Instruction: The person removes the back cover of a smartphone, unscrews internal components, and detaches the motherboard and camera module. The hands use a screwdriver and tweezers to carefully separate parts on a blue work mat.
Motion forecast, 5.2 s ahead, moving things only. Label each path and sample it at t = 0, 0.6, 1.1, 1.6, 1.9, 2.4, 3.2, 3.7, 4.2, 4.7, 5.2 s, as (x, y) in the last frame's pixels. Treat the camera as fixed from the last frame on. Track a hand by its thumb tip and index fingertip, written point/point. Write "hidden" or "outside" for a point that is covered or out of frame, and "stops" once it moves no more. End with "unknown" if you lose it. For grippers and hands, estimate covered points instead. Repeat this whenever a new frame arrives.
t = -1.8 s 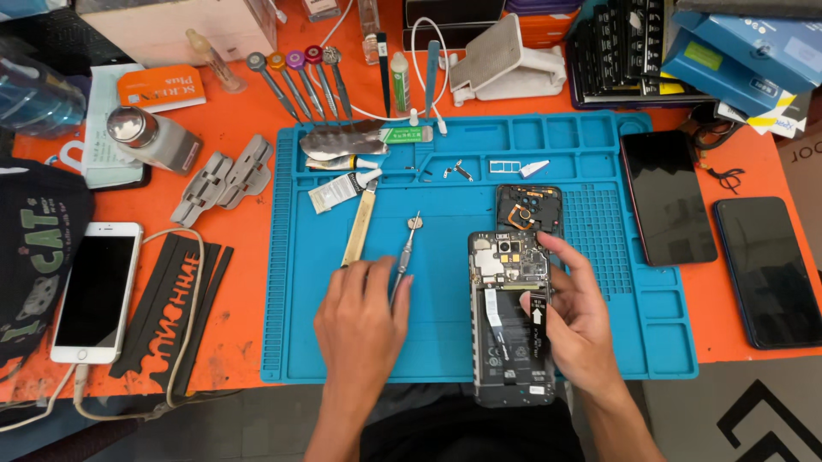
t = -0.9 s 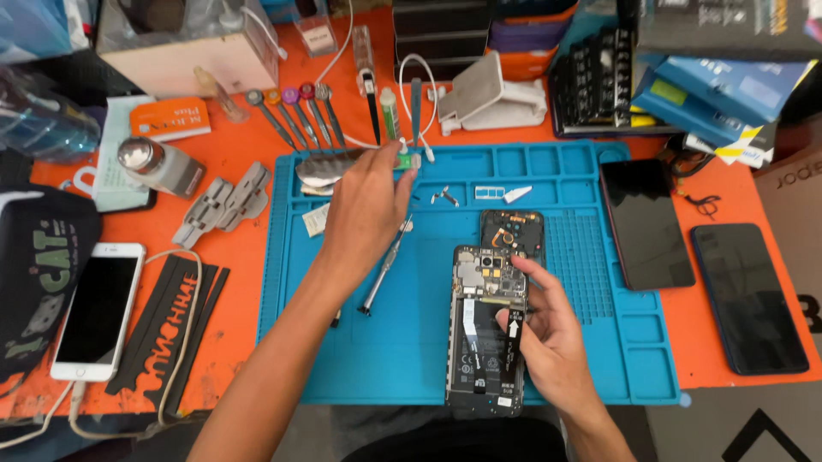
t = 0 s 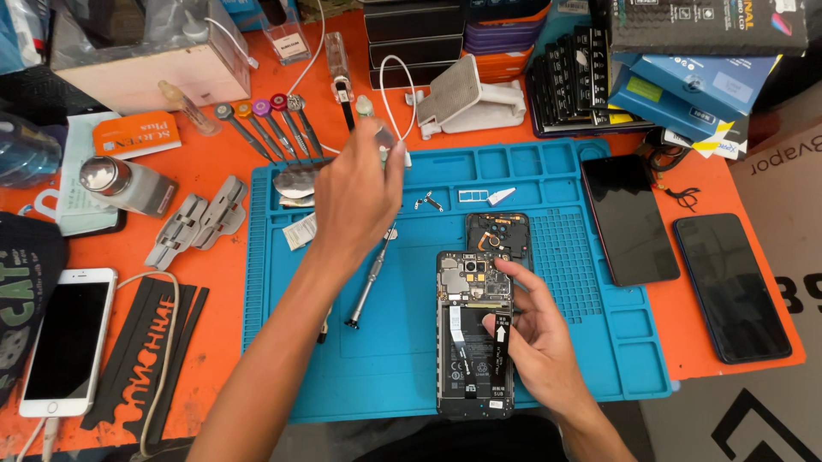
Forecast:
opened smartphone body with battery: (474, 334) (476, 335) (474, 340) (473, 340) (474, 344) (473, 342) (466, 350) (459, 350) (456, 354) stops
phone motherboard: (474, 277) (473, 281) (469, 286) (469, 287) (469, 286) (469, 285) (466, 296) (458, 292) stops
metal tweezers: (384, 144) (403, 289) (416, 294) (460, 297) (461, 295) (470, 291) (413, 344) (400, 351) stops
left hand: (399, 144)/(386, 139) (374, 307)/(381, 292) (404, 312)/(407, 291) (443, 315)/(446, 295) (443, 312)/(443, 293) (448, 303)/(450, 292) (452, 364)/(451, 332) (442, 362)/(441, 324) stops
right hand: (487, 317)/(495, 262) (488, 321)/(498, 263) (481, 328)/(503, 253) (481, 328)/(501, 256) (485, 328)/(502, 256) (483, 330)/(503, 264) (491, 320)/(488, 285) (504, 288)/(511, 269) (494, 282)/(488, 279) (489, 295)/(483, 287) (488, 288)/(487, 285)

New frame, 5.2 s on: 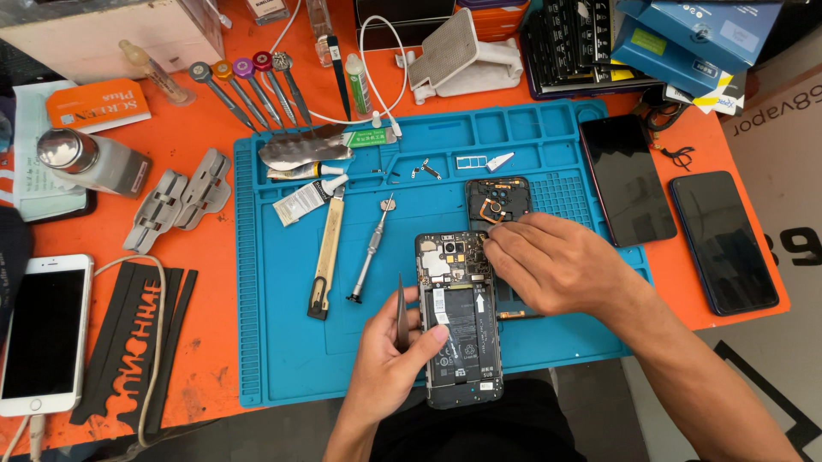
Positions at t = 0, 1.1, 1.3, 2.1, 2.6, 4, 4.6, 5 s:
metal tweezers: (401, 314) (398, 312) (399, 312) (406, 316) (401, 314) (411, 300) (428, 288) (426, 284)
left hand: (445, 328)/(437, 288) (445, 325)/(436, 290) (443, 324)/(437, 284) (449, 327)/(442, 292) (444, 323)/(438, 282) (478, 342)/(432, 268) (485, 343)/(432, 268) (476, 334)/(434, 266)
right hand: (495, 249)/(492, 247) (534, 203)/(542, 210) (526, 241)/(526, 233) (462, 285)/(469, 237) (477, 278)/(472, 240) (497, 332)/(490, 230) (475, 281)/(452, 236) (489, 280)/(460, 248)

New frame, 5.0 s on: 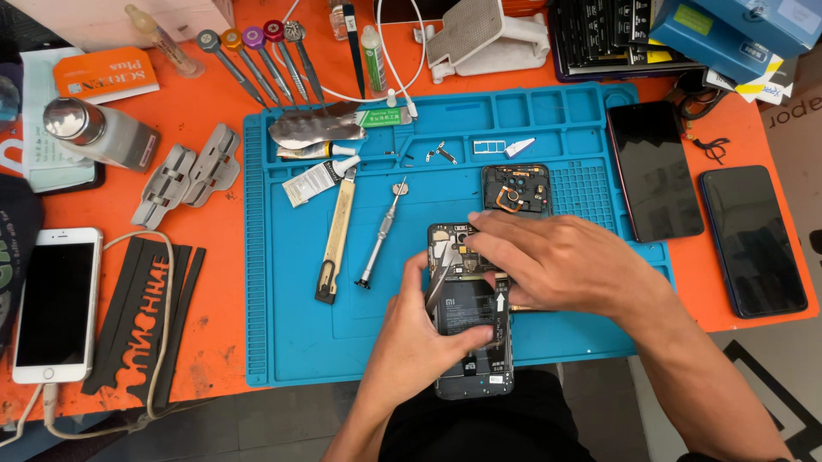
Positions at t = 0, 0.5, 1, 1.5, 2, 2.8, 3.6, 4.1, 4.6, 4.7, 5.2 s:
opened smartphone body with battery: (471, 311) (470, 312) (472, 311) (476, 310) (432, 267) (452, 270) (441, 271) stops
phone motherboard: (460, 250) (463, 243) (468, 236) (486, 226) (522, 177) (514, 173) (505, 174) (474, 186) (467, 199) stops
metal tweezers: (439, 275) (431, 280) (433, 274) (437, 273) (408, 235) (441, 254) (390, 249) (362, 306) stops
left hand: (490, 328)/(448, 256) (488, 330)/(447, 256) (491, 325)/(448, 252) (489, 323)/(444, 251) (445, 274)/(394, 210) (458, 285)/(398, 215) (405, 264)/(375, 246) (480, 220)/(471, 202) (446, 226)/(445, 209) (447, 228)/(447, 210) (443, 218)/(446, 202)
right hand: (505, 273)/(477, 239) (493, 254)/(477, 230) (496, 244)/(502, 239) (524, 240)/(519, 229) (564, 180)/(558, 184) (549, 178)/(544, 180) (530, 189)/(521, 188) (493, 218)/(485, 172) (489, 207)/(488, 166) stops

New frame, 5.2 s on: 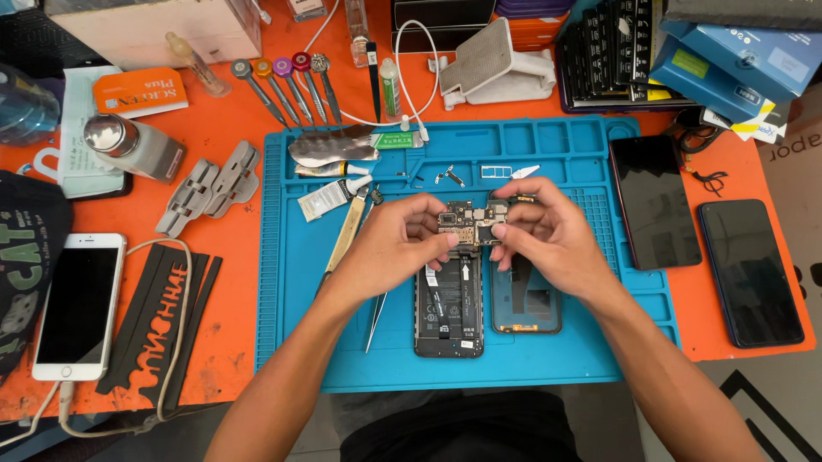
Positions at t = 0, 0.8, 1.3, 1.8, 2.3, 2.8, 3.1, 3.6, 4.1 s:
phone motherboard: (474, 222) (477, 230) (483, 231) (491, 230) (492, 232) (489, 233) stops
left hand: (454, 242)/(457, 227) (457, 222)/(457, 221) (460, 225)/(463, 226) (462, 230)/(466, 231) (460, 239)/(464, 236) (461, 231)/(460, 232) (461, 230)/(454, 233) (450, 224)/(450, 237) (447, 221)/(447, 233)
right hand: (498, 233)/(496, 194) (486, 250)/(483, 233) (504, 228)/(488, 223) (504, 225)/(485, 226) (505, 226)/(488, 232) (503, 228)/(486, 232) (502, 228)/(482, 229) (499, 235)/(477, 220) (496, 240)/(481, 198)

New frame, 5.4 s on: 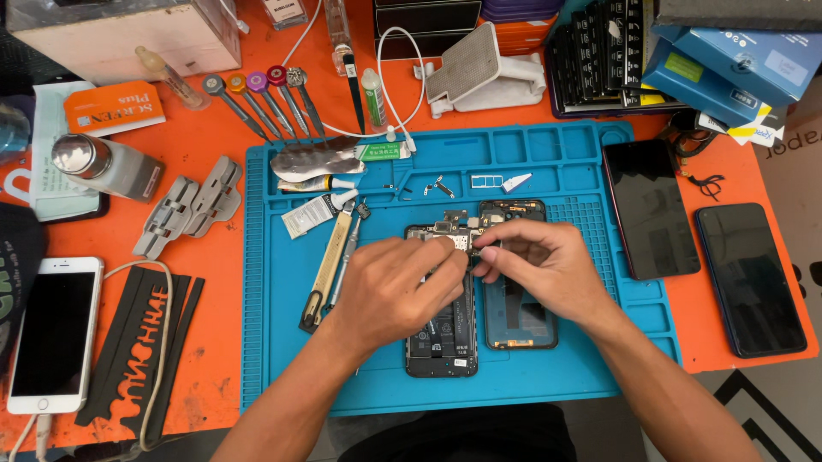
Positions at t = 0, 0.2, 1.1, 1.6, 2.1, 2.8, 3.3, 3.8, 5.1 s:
phone motherboard: (459, 237) (462, 241) (481, 250) (486, 259) (491, 259) (494, 241) stops
left hand: (470, 255)/(461, 261) (458, 247)/(444, 250) (461, 247)/(457, 250) (466, 259)/(462, 257) (471, 266)/(471, 262) (429, 227)/(438, 216) (448, 251)/(453, 245) (448, 255)/(454, 246) (449, 261)/(452, 253)
right hand: (486, 253)/(474, 243) (488, 258)/(476, 244) (487, 273)/(468, 229) (490, 255)/(467, 237) (480, 252)/(472, 242) (503, 234)/(496, 218) stops

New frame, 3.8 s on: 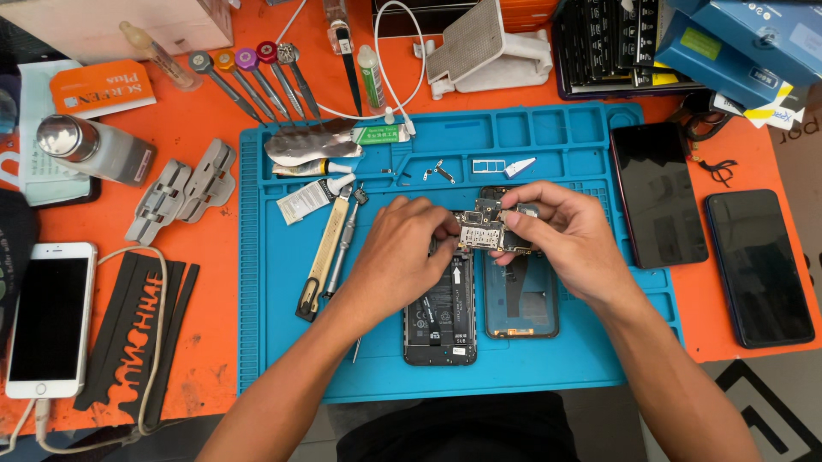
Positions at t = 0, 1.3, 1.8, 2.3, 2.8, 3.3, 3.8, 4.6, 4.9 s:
phone motherboard: (496, 226) (492, 226) (501, 232) (499, 222) (501, 214) (499, 216) (495, 226) (485, 235) (485, 240)
left hand: (449, 244)/(455, 235) (450, 249)/(453, 242) (456, 253)/(459, 241) (451, 246)/(460, 239) (457, 250)/(455, 242) (452, 232)/(460, 215) (457, 225)/(464, 208) (465, 226)/(474, 222) (470, 226)/(473, 218)
right hand: (506, 218)/(497, 204) (505, 219)/(498, 203) (512, 226)/(503, 210) (515, 216)/(505, 202) (510, 203)/(505, 188) (511, 204)/(505, 191) (503, 219)/(494, 206) (485, 230)/(477, 208) (483, 234)/(478, 211)

